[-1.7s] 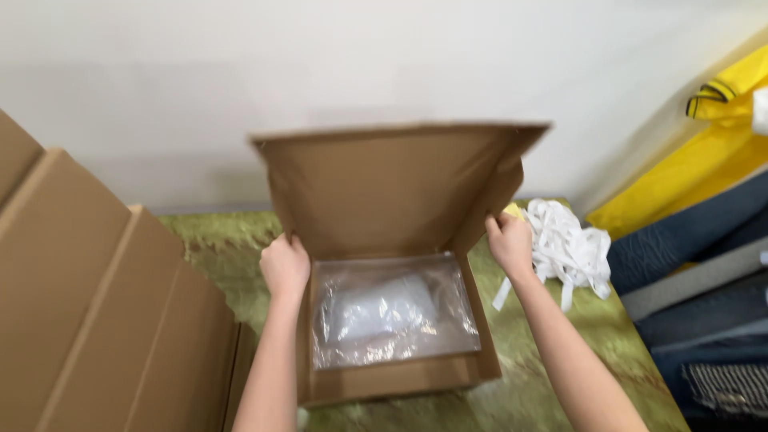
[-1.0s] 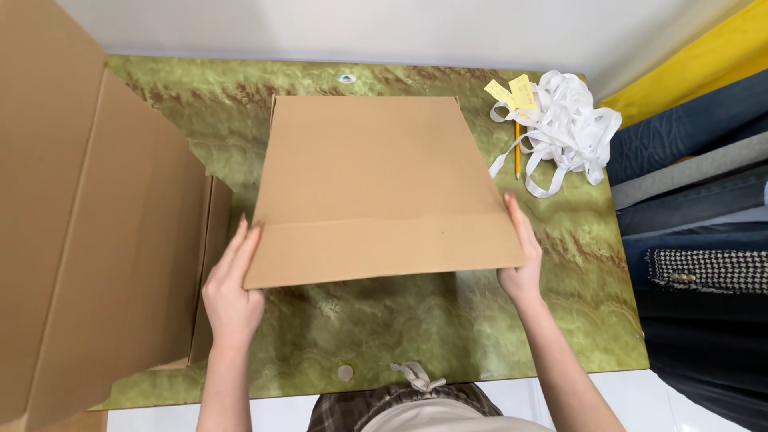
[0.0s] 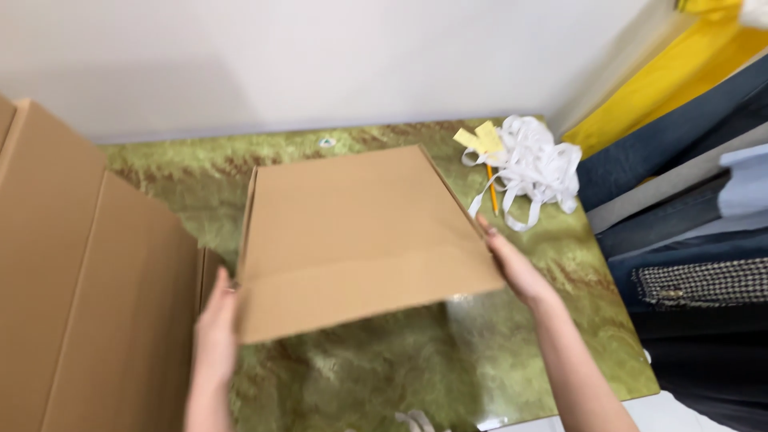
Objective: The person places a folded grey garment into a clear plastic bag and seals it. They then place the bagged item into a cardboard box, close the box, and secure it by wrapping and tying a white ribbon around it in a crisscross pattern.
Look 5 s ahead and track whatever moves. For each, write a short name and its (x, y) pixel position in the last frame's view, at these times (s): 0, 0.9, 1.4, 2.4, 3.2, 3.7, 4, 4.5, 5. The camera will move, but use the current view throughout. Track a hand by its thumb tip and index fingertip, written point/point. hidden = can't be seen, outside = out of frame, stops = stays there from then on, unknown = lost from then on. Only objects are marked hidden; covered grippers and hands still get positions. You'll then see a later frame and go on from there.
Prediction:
brown cardboard mailer box: (358, 234) (351, 166) (344, 159) (366, 187) (333, 206) (306, 173) stops
long white ribbon: (502, 186) (502, 186) (502, 186) (502, 186) (502, 186) (502, 186) (502, 186) (496, 185) (502, 208)
left hand: (236, 293)/(221, 273) (207, 166)/(215, 179) (208, 148)/(191, 116) (269, 173)/(251, 171) (311, 259)/(295, 238) (288, 212)/(268, 191) (371, 267)/(347, 240) (407, 292)/(393, 264) (456, 229)/(458, 245)
right hand: (490, 232)/(479, 217) (497, 113)/(496, 138) (486, 40)/(466, 54) (450, 140)/(467, 112) (393, 244)/(408, 213) (375, 206)/(393, 179) (450, 232)/(463, 223) (482, 206)/(483, 208) (464, 270)/(461, 264)

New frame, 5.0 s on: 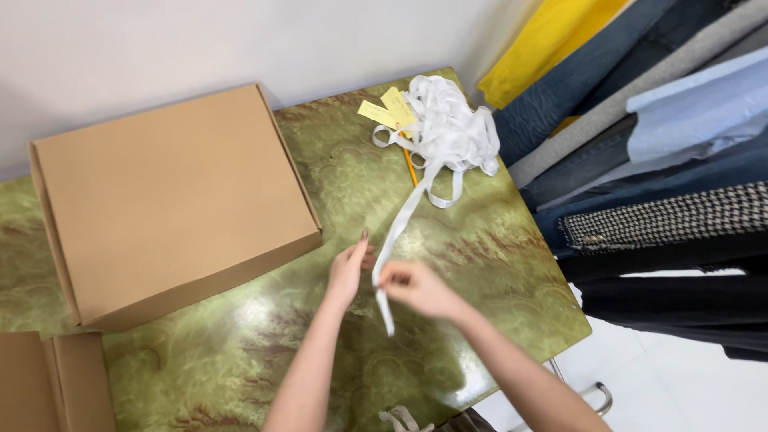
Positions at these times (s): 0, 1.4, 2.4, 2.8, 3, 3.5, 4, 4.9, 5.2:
long white ribbon: (402, 222) (440, 310) (405, 318) (394, 320) (405, 327) (390, 340) (406, 369) (399, 382) (406, 364)
left hand: (367, 236)/(375, 250) (404, 360)/(410, 377) (421, 402)/outside (374, 266)/(395, 282) (412, 268)/(416, 276) (361, 342)/(370, 348) (408, 300)/(417, 310) (395, 309)/(405, 306) (419, 389)/(424, 408)
right hand: (380, 290)/(375, 284) (442, 237)/(417, 243) (385, 242)/(368, 245) (374, 344)/(370, 362) (395, 372)/(369, 357) (404, 250)/(394, 274) (405, 381)/(372, 348) (396, 397)/(372, 375) (384, 257)/(358, 267)

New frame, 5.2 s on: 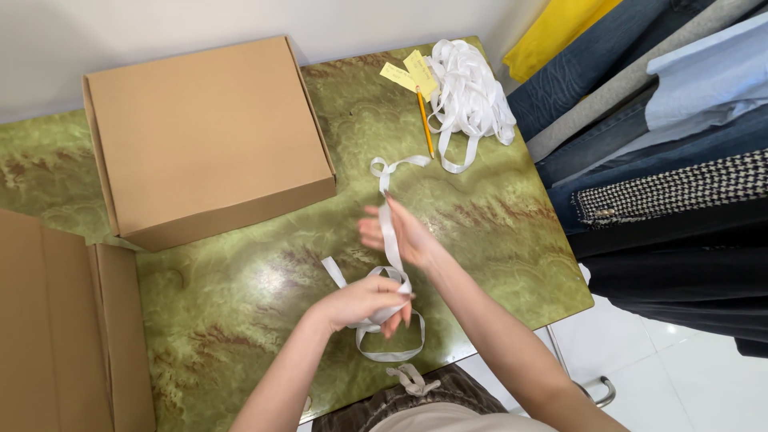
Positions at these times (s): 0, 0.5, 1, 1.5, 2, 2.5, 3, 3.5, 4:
long white ribbon: (395, 266) (350, 262) (331, 271) (328, 282) (287, 205) (318, 246) (312, 256) stops
left hand: (407, 303)/(410, 319) (292, 295)/(292, 310) (234, 284)/(239, 293) (278, 293)/(279, 289) (60, 290)/(77, 283) (238, 342)/(248, 344) (200, 303)/(152, 294) (276, 350)/(275, 341) (88, 322)/(42, 328)
right hand: (388, 196)/(365, 209) (521, 133)/(529, 121) (490, 185)/(509, 184) (296, 289)/(287, 288) (506, 134)/(503, 144) (458, 196)/(461, 198) (460, 186)/(461, 190) (447, 194)/(451, 198) (458, 195)/(462, 202)

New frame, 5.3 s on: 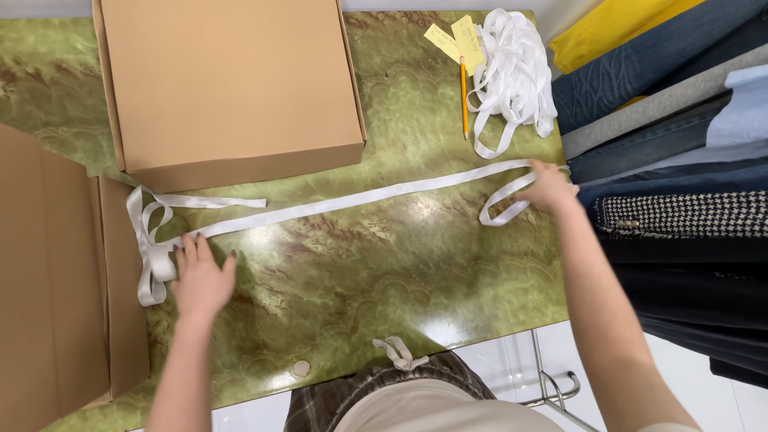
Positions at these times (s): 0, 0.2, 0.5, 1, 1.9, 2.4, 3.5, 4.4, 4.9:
brown cardboard mailer box: (230, 82) (230, 82) (230, 82) (231, 73) (343, 116) (357, 214) stops
long white ribbon: (354, 199) (349, 201) (335, 203) (186, 250) (186, 250) (186, 250) (209, 226) (262, 120) (315, 204)
left hand: (235, 252)/(202, 236) (278, 251)/(248, 227) (291, 238)/(267, 218) (165, 166)/(153, 152) (236, 156)/(224, 153) (255, 288)/(247, 290) (183, 205)/(205, 195) (60, 177)/(131, 155) (264, 106)/(266, 69)
right hand: (511, 197)/(528, 164) (450, 204)/(462, 166) (393, 227)/(399, 197) (347, 99)/(367, 96) (480, 134)/(478, 136) (475, 235)/(472, 222) (501, 182)/(506, 184) (142, 86)/(141, 100) (248, 264)/(238, 236)

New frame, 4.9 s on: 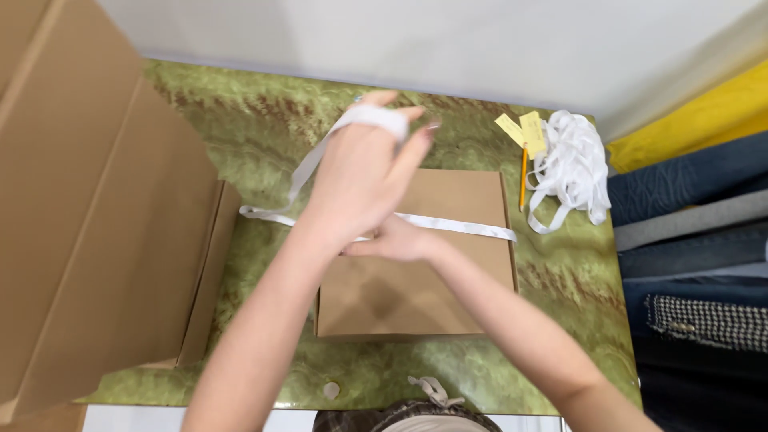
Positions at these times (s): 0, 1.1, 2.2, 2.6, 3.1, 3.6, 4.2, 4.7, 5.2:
brown cardboard mailer box: (416, 252) (416, 252) (416, 252) (419, 263) (425, 254) (439, 249) (497, 276) stops
long white ribbon: (402, 220) (379, 217) (411, 241) (432, 270) (431, 252) (448, 249) (452, 253) (501, 204) (485, 231)
left hand: (429, 128)/(423, 111) (350, 222)/(345, 221) (300, 376)/(287, 376) (333, 265)/(314, 254) (372, 179)/(358, 173) (370, 282)/(343, 300) (396, 232)/(391, 229) (381, 239)/(375, 252) (413, 249)/(403, 259)
right hand: (346, 250)/(342, 229) (517, 22)/(520, 38) (383, 249)/(383, 269) (430, 354)/(420, 361) (454, 314)/(444, 326) (513, 246)/(511, 257) (542, 273)/(544, 280) (623, 250)/(632, 263) (515, 347)/(537, 356)

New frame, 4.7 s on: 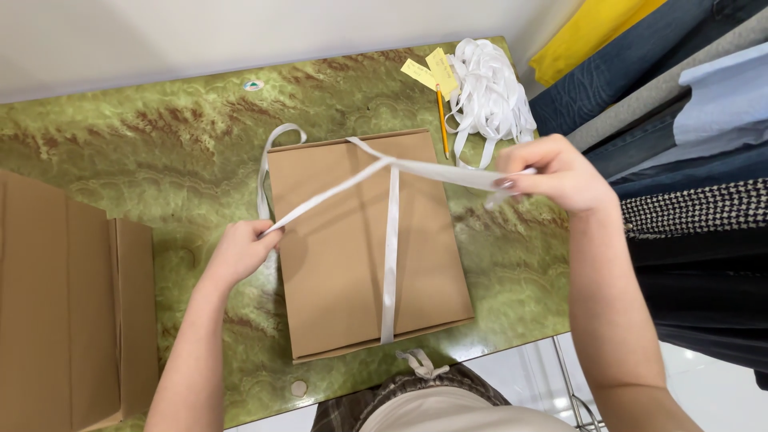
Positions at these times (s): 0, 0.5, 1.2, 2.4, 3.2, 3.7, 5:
long white ribbon: (391, 164) (378, 201) (387, 207) (380, 234) (372, 256) (377, 258) (379, 256)
left hand: (280, 236)/(278, 252) (315, 237)/(309, 250) (321, 236)/(316, 242) (314, 233)/(310, 247) (303, 246)/(302, 255) (290, 253)/(286, 265) (283, 251)/(284, 251)
right hand: (492, 187)/(507, 197) (357, 339)/(387, 339) (492, 235)/(500, 218) (367, 267)/(380, 275) (406, 297)/(419, 314) (466, 248)/(475, 260) (468, 237)/(467, 242)

